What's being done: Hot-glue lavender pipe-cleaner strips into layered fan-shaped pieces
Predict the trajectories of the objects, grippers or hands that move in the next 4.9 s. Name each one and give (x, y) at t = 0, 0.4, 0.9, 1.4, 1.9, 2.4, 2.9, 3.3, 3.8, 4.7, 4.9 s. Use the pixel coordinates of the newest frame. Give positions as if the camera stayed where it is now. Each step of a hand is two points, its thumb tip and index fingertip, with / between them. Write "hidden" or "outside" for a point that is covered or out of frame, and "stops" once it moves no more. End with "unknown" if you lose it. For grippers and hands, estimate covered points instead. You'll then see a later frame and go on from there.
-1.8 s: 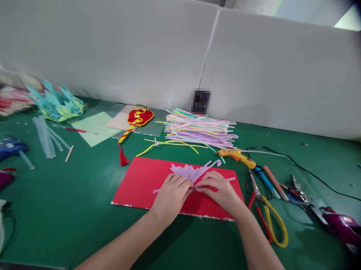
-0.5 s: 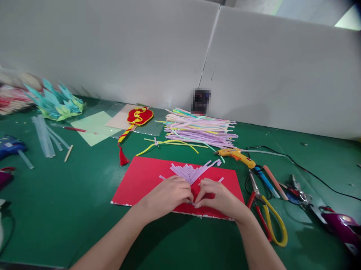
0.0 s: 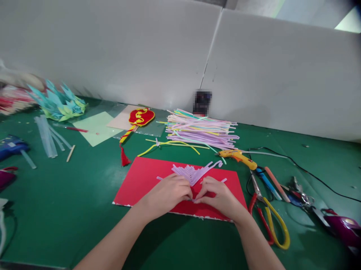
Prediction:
bent lavender pipe-cleaner strip: (193, 200) (192, 198) (199, 188) (193, 192) (193, 187) (192, 185) (192, 187) (196, 188) (195, 188) stops
left hand: (191, 199)/(191, 201) (189, 195)/(189, 199) (198, 200)/(202, 181) (198, 201)/(195, 178) (188, 185)/(196, 177) (187, 184)/(195, 178) (188, 185)/(196, 176) (194, 189)/(195, 189) (192, 188)/(193, 189) (188, 184)/(190, 188) (189, 186)/(193, 187)
right hand: (196, 201)/(197, 201) (196, 197)/(194, 199) (200, 185)/(196, 190) (199, 188)/(195, 192) (200, 183)/(196, 186) (197, 183)/(196, 183) (196, 186)/(196, 184) (201, 186)/(199, 187) (200, 188)/(196, 186) stops

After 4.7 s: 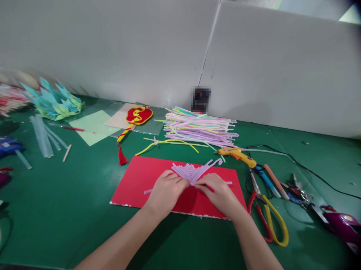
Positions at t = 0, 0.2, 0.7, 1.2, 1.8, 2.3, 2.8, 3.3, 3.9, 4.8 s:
bent lavender pipe-cleaner strip: (192, 184) (193, 184) (193, 182) (194, 185) (197, 196) (196, 200) (191, 191) (191, 188) (192, 188) (191, 185)
left hand: (186, 183)/(188, 187) (188, 185)/(191, 186) (186, 181)/(188, 182) (191, 184)/(193, 184) (195, 200)/(195, 201) (195, 201)/(194, 202) (189, 192)/(189, 193) (186, 188)/(189, 190) (187, 186)/(191, 189) (188, 186)/(196, 172)
right hand: (199, 186)/(194, 186) (198, 186)/(194, 185) (202, 182)/(200, 181) (201, 183)/(197, 184) (199, 194)/(196, 196) (197, 197)/(198, 199) (196, 188)/(195, 189) (197, 183)/(196, 184) (201, 178)/(198, 181) (200, 177)/(196, 179)

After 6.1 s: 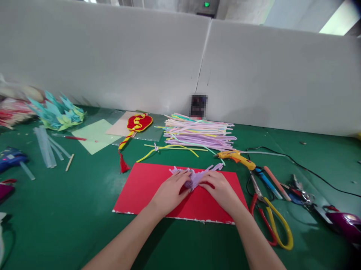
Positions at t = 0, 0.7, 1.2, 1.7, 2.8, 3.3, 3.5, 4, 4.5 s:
yellow hot glue gun: (236, 157) (236, 157) (236, 157) (236, 157) (236, 157) (236, 157) (235, 155) (253, 145) (254, 142)
left hand: (189, 189)/(195, 180) (180, 173)/(182, 164) (164, 157)/(172, 158) (178, 168)/(181, 160) (196, 188)/(199, 172) (196, 188)/(200, 176) (196, 188)/(200, 176) (196, 188)/(200, 175) (203, 225)/(209, 191)
right hand: (202, 182)/(198, 183) (198, 182)/(193, 174) (192, 188)/(193, 176) (193, 188)/(193, 176) (209, 174)/(205, 170) (230, 163)/(227, 160) (239, 156)/(242, 156) (253, 151)/(255, 153) (249, 150)/(257, 152)

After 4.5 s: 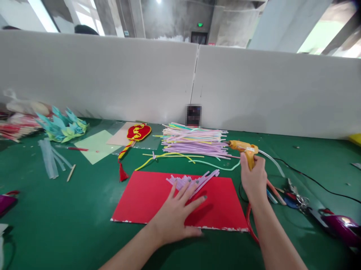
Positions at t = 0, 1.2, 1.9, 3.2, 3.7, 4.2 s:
lavender pipe-cleaner fan piece: (190, 182) (190, 182) (191, 180) (182, 161) (177, 156) (178, 157)
bent lavender pipe-cleaner strip: hidden (190, 190) (192, 192) (194, 177) (195, 167) (194, 167)
yellow hot glue gun: (245, 149) (221, 159) (228, 160) (206, 167) (205, 164) (206, 163)
left hand: (200, 232)/(205, 197) (184, 166)/(185, 167) (182, 182)/(183, 176) (178, 165)/(175, 161) (171, 161)/(171, 155) (172, 161)/(171, 157)
right hand: (241, 156)/(249, 157) (214, 167)/(223, 166) (218, 168)/(228, 167) (202, 176)/(211, 176) (202, 173)/(209, 172) (203, 173)/(210, 171)

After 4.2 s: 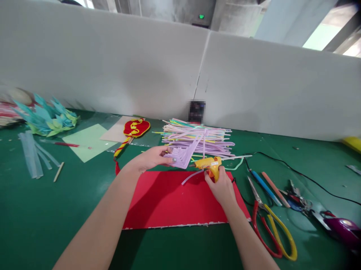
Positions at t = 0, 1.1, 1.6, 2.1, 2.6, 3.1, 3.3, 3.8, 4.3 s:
lavender pipe-cleaner fan piece: (182, 157) (197, 177) (193, 161) (191, 148) (196, 153) stops
bent lavender pipe-cleaner strip: (204, 170) hidden (211, 193) stops
yellow hot glue gun: (209, 164) (235, 167) (233, 168) (226, 168) (225, 168) (222, 167) stops
left hand: (175, 161)/(173, 156) (187, 178)/(186, 174) (188, 166)/(183, 162) (185, 155)/(182, 147) (196, 162)/(194, 154) stops
right hand: (207, 173)/(213, 172) (224, 172)/(224, 168) (222, 177)/(223, 170) (217, 177)/(226, 174) (215, 176)/(228, 178) (215, 176)/(227, 177) stops

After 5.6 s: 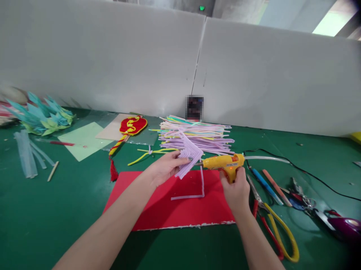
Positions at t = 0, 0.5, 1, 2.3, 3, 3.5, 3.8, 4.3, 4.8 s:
yellow hot glue gun: (225, 163) (229, 161) (227, 162) (236, 161) (241, 160) (242, 161) (238, 163) (233, 162) (232, 162)
right hand: (221, 172)/(229, 174) (224, 171)/(232, 172) (221, 172)/(230, 173) (229, 169)/(238, 173) (232, 169)/(241, 173) (231, 169)/(243, 175) (224, 170)/(240, 176) (225, 171)/(235, 174) (226, 171)/(235, 175)

